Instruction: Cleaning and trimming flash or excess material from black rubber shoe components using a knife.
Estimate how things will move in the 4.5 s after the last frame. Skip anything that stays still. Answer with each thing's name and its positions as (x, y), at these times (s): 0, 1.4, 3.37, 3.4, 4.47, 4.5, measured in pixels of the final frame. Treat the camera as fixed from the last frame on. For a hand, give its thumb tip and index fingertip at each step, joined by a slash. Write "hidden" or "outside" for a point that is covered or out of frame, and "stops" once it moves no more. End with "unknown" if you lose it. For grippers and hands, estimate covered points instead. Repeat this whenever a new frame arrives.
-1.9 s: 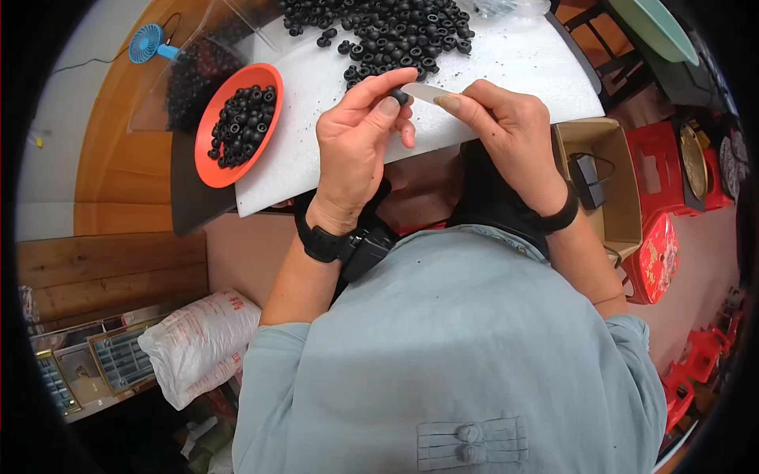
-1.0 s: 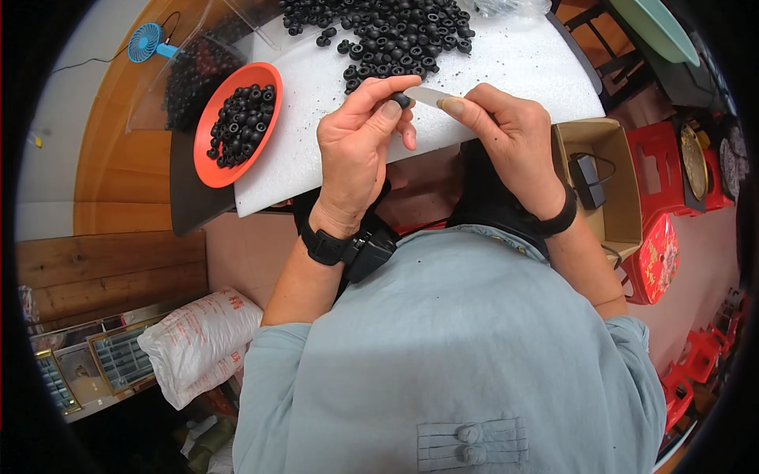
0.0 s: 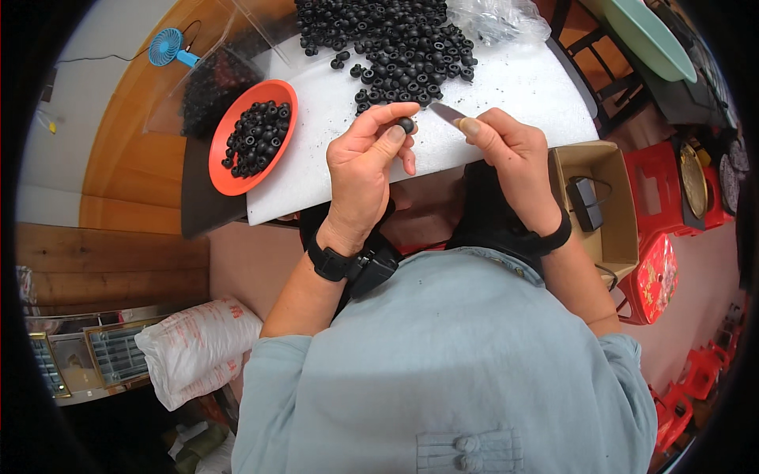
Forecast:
small knife with yellowish handle: (458, 120) (461, 125) (503, 104) (504, 105) (520, 87) (523, 88)
small black rubber cap: hidden hidden (364, 116) (364, 115) (377, 114) (380, 115)
left hand: (399, 124)/(416, 105) (376, 105)/(354, 61) (369, 121)/(365, 111) (367, 120)/(363, 110) (371, 118)/(371, 112) (371, 120)/(372, 113)
right hand: (466, 123)/(468, 137) (468, 126)/(474, 145) (501, 77)/(493, 102) (496, 75)/(489, 101) (517, 67)/(505, 95) (521, 69)/(507, 97)

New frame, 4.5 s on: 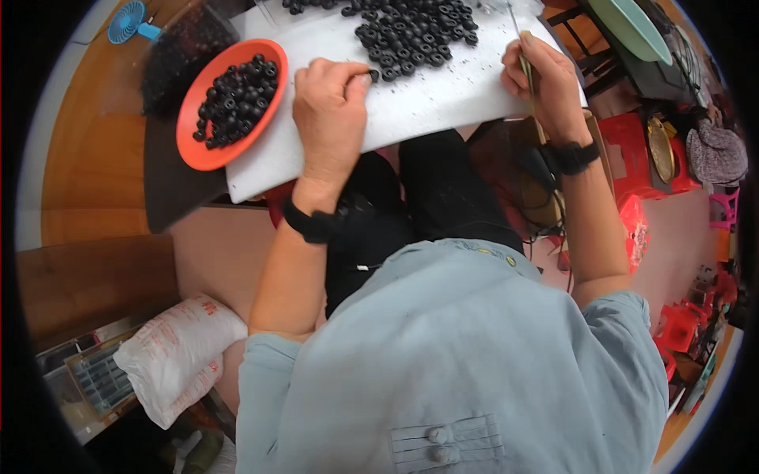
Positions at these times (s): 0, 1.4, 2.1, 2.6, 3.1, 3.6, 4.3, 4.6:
small knife with yellowish handle: (523, 55) (507, 67) (501, 57) (512, 53) (505, 52) (488, 41) (409, 61) (421, 63)
small black rubber cap: (372, 76) (353, 68) (352, 65) (364, 66) (362, 66) (351, 65) (350, 78) (369, 75)
left hand: (363, 80)/(364, 74) (358, 76)/(356, 62) (359, 76)/(356, 60) (367, 75)/(358, 64) (367, 71)/(362, 59) (353, 71)/(347, 62) (341, 77)/(357, 61) (360, 73)/(379, 55)
right hand: (523, 36)/(506, 62) (502, 36)/(489, 61) (504, 41)/(489, 62) (510, 33)/(496, 60) (505, 34)/(491, 58) (494, 42)/(481, 66) (416, 61)/(436, 62) (430, 61)/(448, 80)

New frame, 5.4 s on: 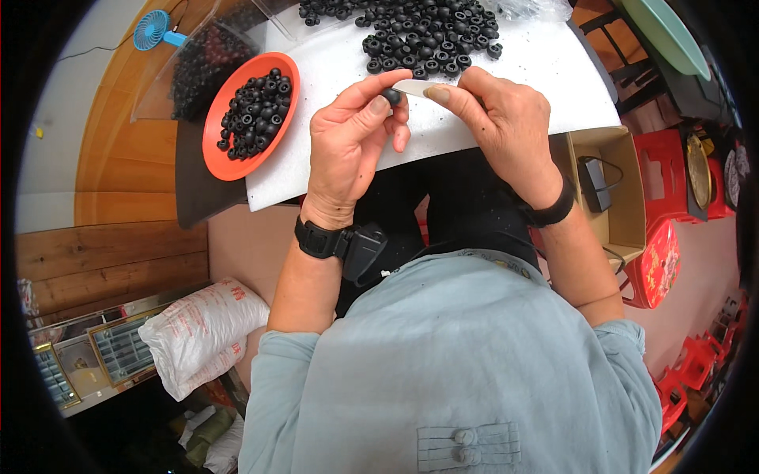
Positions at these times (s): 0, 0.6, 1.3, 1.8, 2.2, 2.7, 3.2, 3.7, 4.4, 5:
small knife with yellowish handle: (427, 89) (428, 92) (431, 88) (431, 87) (431, 86) (430, 87) (428, 89) (453, 69) (516, 73) (490, 20)
left hand: (378, 96)/(403, 73) (378, 96)/(402, 74) (390, 93)/(416, 74) (390, 91)/(415, 70) (392, 92)/(414, 71) (391, 94)/(415, 71) (390, 95)/(412, 74) (388, 93)/(406, 72) (369, 111)/(361, 79) (415, 101)/(355, 50)
right hand: (430, 94)/(467, 106) (430, 96)/(466, 107) (435, 93)/(468, 108) (436, 91)/(467, 109) (435, 92)/(469, 111) (435, 92)/(469, 112) (430, 96)/(466, 111) (458, 82)/(464, 94) (520, 94)/(518, 60) (494, 48)/(502, 33)

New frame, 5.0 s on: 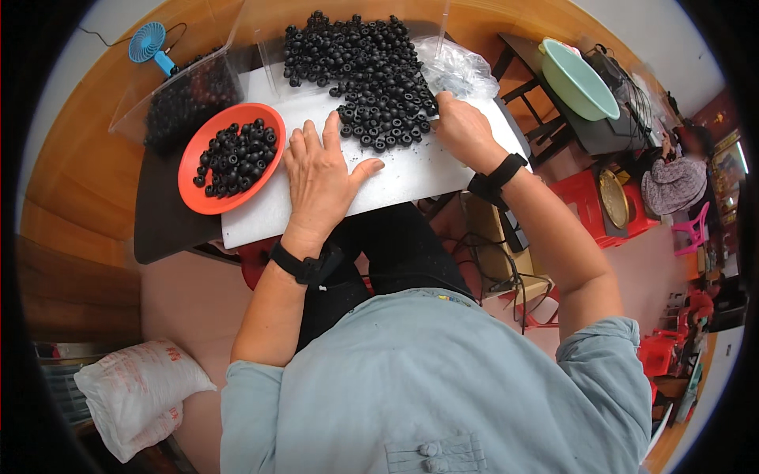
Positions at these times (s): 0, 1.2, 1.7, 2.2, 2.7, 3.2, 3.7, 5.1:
small knife with yellowish handle: (435, 98) (427, 98) (415, 106) (413, 108) (492, 129) (478, 142) (426, 170) (424, 137)
small black rubber cap: hidden hidden hidden hidden hidden (411, 151) (338, 182) (339, 169)
left hand: (374, 164)/(333, 115) (382, 168)/(331, 111) (383, 167)/(333, 110) (381, 165)/(334, 110) (367, 162)/(350, 123) (404, 157)/(412, 147) (333, 188)/(341, 177) (337, 174)/(341, 157)
right hand: (436, 122)/(443, 109) (425, 113)/(427, 96) (420, 120)/(419, 106) (420, 119)/(421, 116) (488, 125)/(480, 107) (481, 140)/(468, 141) (434, 173)/(432, 165) (427, 143)/(425, 133)

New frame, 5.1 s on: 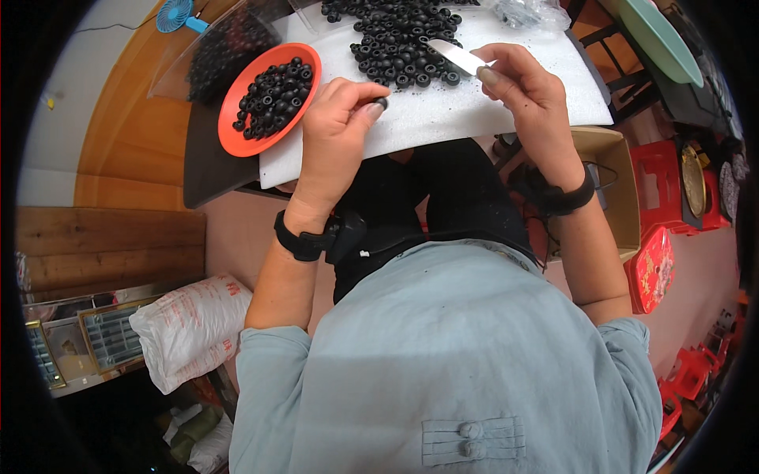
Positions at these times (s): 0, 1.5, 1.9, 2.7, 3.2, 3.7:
small knife with yellowish handle: (477, 66) (433, 95) (452, 87) (479, 93) (470, 98) (468, 100)
small black rubber cap: (379, 103) (403, 97) (408, 98) (303, 71) hidden hidden
left hand: (377, 109)/(382, 90) (396, 96)/(415, 81) (401, 96)/(419, 81) (304, 78)/(315, 57) (366, 55)/(357, 48) (373, 109)/(370, 94)
right hand: (481, 73)/(478, 61) (436, 98)/(465, 113) (459, 92)/(465, 108) (481, 96)/(476, 113) (480, 99)/(476, 115) (476, 100)/(472, 113)

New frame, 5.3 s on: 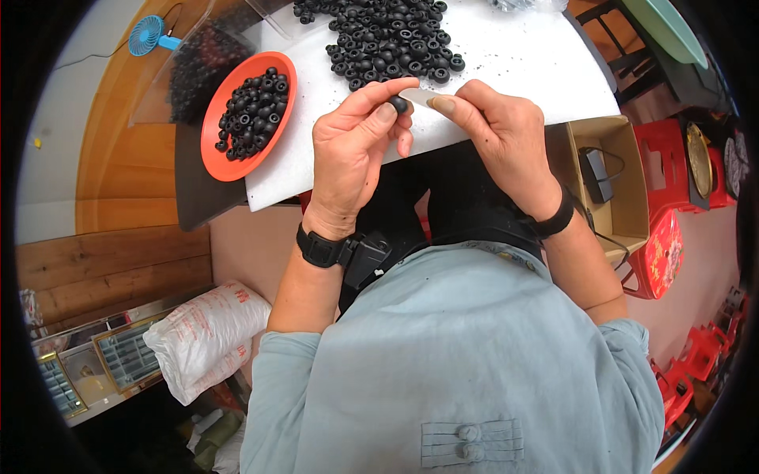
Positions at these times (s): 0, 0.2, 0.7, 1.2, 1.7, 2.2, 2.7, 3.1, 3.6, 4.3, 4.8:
small knife with yellowish handle: (431, 100) (431, 101) (431, 104) (482, 81) (462, 89) (459, 95) (449, 87) (435, 91) (433, 93) (433, 98) (446, 100)
small black rubber cap: (397, 104) (400, 105) (401, 107) (352, 97) hidden hidden hidden hidden hidden hidden hidden
small black rubber cap: hidden hidden hidden hidden hidden (345, 81) (368, 98) (395, 92) (399, 98) (399, 101) (391, 103)
left hand: (387, 103)/(409, 81) (391, 105)/(412, 82) (393, 106)/(412, 83) (345, 102)/(356, 76) (360, 89)/(351, 84) (349, 88)/(342, 82) (365, 107)/(371, 89) (388, 96)/(407, 74) (395, 102)/(409, 75) (400, 106)/(413, 81) (387, 110)/(403, 88)
right hand: (441, 101)/(456, 115) (441, 101)/(455, 116) (438, 107)/(461, 119) (489, 80)/(477, 110) (473, 90)/(469, 117) (466, 98)/(460, 112) (459, 91)/(462, 105) (444, 97)/(460, 108) (443, 96)/(460, 110) (440, 102)/(465, 116) (454, 100)/(466, 118)

